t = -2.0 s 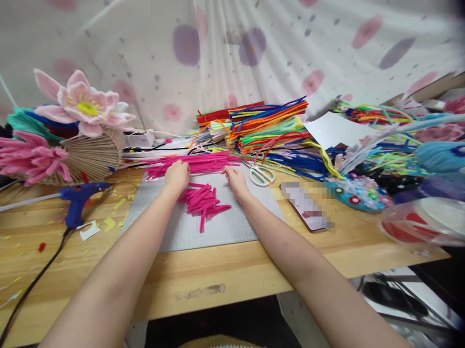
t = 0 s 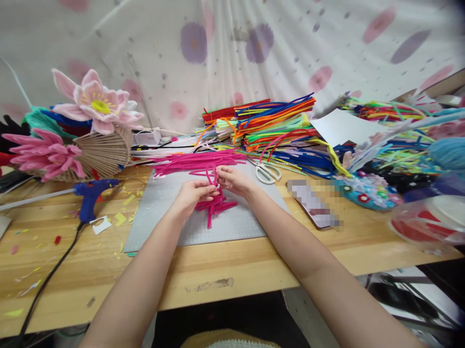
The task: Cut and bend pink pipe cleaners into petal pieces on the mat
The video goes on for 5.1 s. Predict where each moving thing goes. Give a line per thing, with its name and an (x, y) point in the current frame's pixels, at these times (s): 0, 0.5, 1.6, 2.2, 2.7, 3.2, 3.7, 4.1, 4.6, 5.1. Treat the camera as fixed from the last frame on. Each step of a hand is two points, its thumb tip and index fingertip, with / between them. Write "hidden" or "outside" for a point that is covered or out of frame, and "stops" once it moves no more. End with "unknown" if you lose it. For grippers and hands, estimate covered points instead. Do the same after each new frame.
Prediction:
pink pipe cleaner: (211, 171) (219, 178) (213, 179) hidden hidden hidden hidden hidden hidden hidden
pink pipe cleaner: hidden hidden (201, 175) (207, 175) (203, 171) (202, 162) (203, 169) (208, 173) (216, 181) (215, 182)
left hand: (235, 187)/(232, 187) (238, 193)/(237, 194) (229, 187)/(228, 181) (212, 180)/(209, 172) (205, 171)/(205, 173) (223, 174)/(224, 175) (231, 183)/(228, 184) (234, 188)/(231, 190) (239, 197)/(239, 198) (237, 193)/(235, 195)
right hand: (233, 172)/(233, 174) (236, 167)/(233, 173) (236, 166)/(240, 169) (240, 175)/(241, 176) (236, 165)/(238, 166) (225, 175)/(230, 173) (223, 178)/(231, 178) (233, 170)/(232, 172) (234, 172)/(227, 179) (231, 169)/(230, 170)

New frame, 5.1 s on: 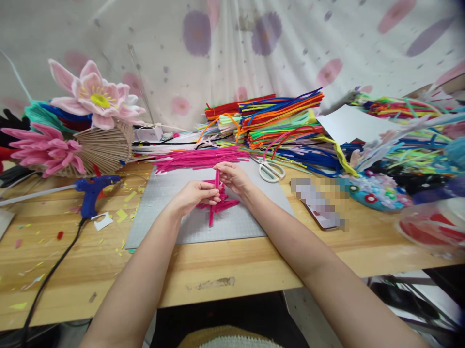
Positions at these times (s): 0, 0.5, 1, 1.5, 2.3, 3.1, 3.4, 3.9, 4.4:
pink pipe cleaner: hidden hidden hidden hidden (208, 166) (207, 156) (208, 162) (206, 166) (215, 175)
left hand: (239, 191)/(238, 193) (223, 184)/(225, 179) (211, 182)/(215, 182) (203, 174)/(205, 160) (211, 173)/(210, 165) (224, 173)/(225, 172) (230, 179)/(231, 179) (232, 183)/(233, 183) (241, 192)/(238, 196)
right hand: (234, 166)/(232, 168) (235, 164)/(239, 168) (242, 171)/(241, 168) (242, 164)/(240, 165) (245, 163)/(243, 164) (235, 172)/(237, 171) (231, 175)/(235, 175) (229, 177)/(234, 177) (234, 166)/(226, 171)

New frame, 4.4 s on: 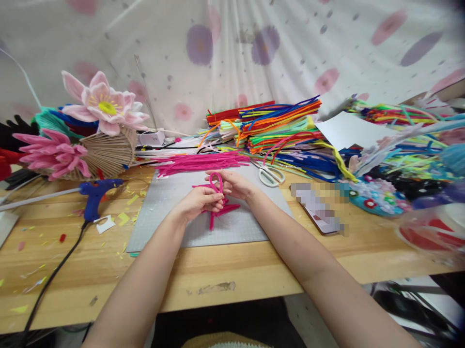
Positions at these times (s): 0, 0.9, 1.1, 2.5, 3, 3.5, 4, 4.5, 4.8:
pink pipe cleaner: hidden hidden hidden (206, 168) (207, 167) (209, 164) (208, 170) (210, 170) (220, 177)
left hand: (242, 196)/(239, 199) (244, 199)/(240, 202) (236, 193)/(234, 194) (209, 175)/(210, 167) (219, 179)/(222, 178) (230, 180)/(232, 180) (232, 185)/(236, 185) (234, 185)/(235, 190) (241, 193)/(239, 196)
right hand: (235, 170)/(227, 175) (234, 167)/(234, 173) (237, 163)/(236, 169) (239, 173)/(241, 172) (234, 177)/(234, 178) (232, 172)/(234, 171) (230, 174)/(233, 174) (233, 174)/(234, 173) (239, 164)/(229, 173)

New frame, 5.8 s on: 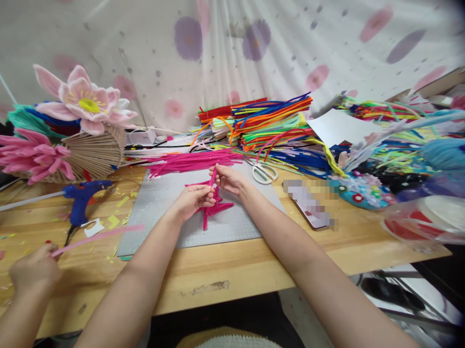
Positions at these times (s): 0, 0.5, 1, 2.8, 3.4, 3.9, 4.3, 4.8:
left hand: (229, 189)/(229, 191) (226, 186)/(226, 188) (203, 174)/(202, 174) (205, 174)/(207, 183) (190, 175)/(190, 174) (208, 179)/(211, 176) (218, 178)/(220, 178) (224, 183)/(225, 183)
right hand: (231, 163)/(229, 168) (230, 164)/(233, 170) (235, 169)/(235, 172) (231, 171)/(233, 162) (236, 171)/(235, 171) (233, 167)/(232, 167) (223, 169)/(228, 173) (221, 175)/(226, 176)

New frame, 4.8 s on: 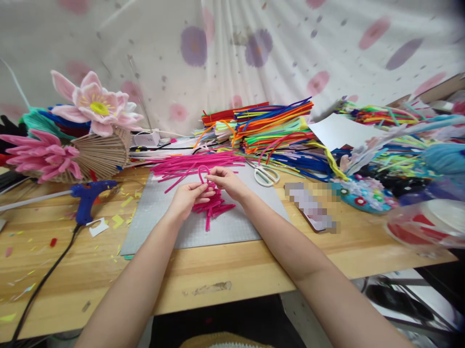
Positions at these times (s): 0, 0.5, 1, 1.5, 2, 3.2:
pink pipe cleaner: (203, 169) (209, 175) (215, 177) (214, 180) (215, 180) hidden
left hand: (227, 184)/(227, 185) (228, 187)/(226, 190) (229, 187)/(228, 190) (231, 187)/(230, 190) (231, 191)/(233, 192) (192, 175)/(192, 173)
right hand: (224, 176)/(229, 177) (231, 172)/(227, 175) (234, 167)/(228, 168) (232, 169)/(228, 172) (233, 168)/(233, 171) (244, 171)/(243, 170)

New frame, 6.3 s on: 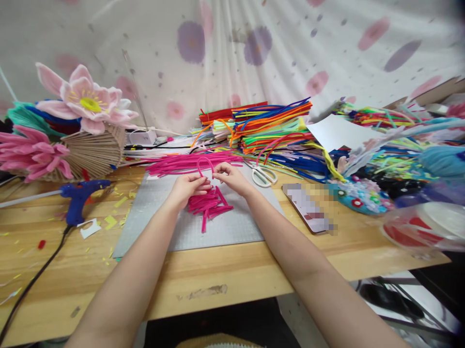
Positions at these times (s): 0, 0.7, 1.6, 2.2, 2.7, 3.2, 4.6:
pink pipe cleaner: (204, 160) (206, 168) (217, 175) (218, 178) (234, 164) (225, 169) hidden
pile of folded pink pipe cleaner pieces: (207, 204) (207, 204) (207, 204) (207, 204) (212, 201) (211, 185) (203, 188)
left hand: (225, 177)/(225, 178) (228, 184)/(227, 184) (232, 189)/(225, 179) (234, 190)/(226, 181) (235, 202)/(228, 175) (235, 192)/(231, 166) (200, 173)/(199, 167)
right hand: (231, 174)/(232, 174) (227, 180)/(231, 180) (237, 164)/(231, 166) (236, 164)/(237, 167) (248, 156)/(249, 159) (245, 165)/(244, 164) (250, 164)/(248, 163)

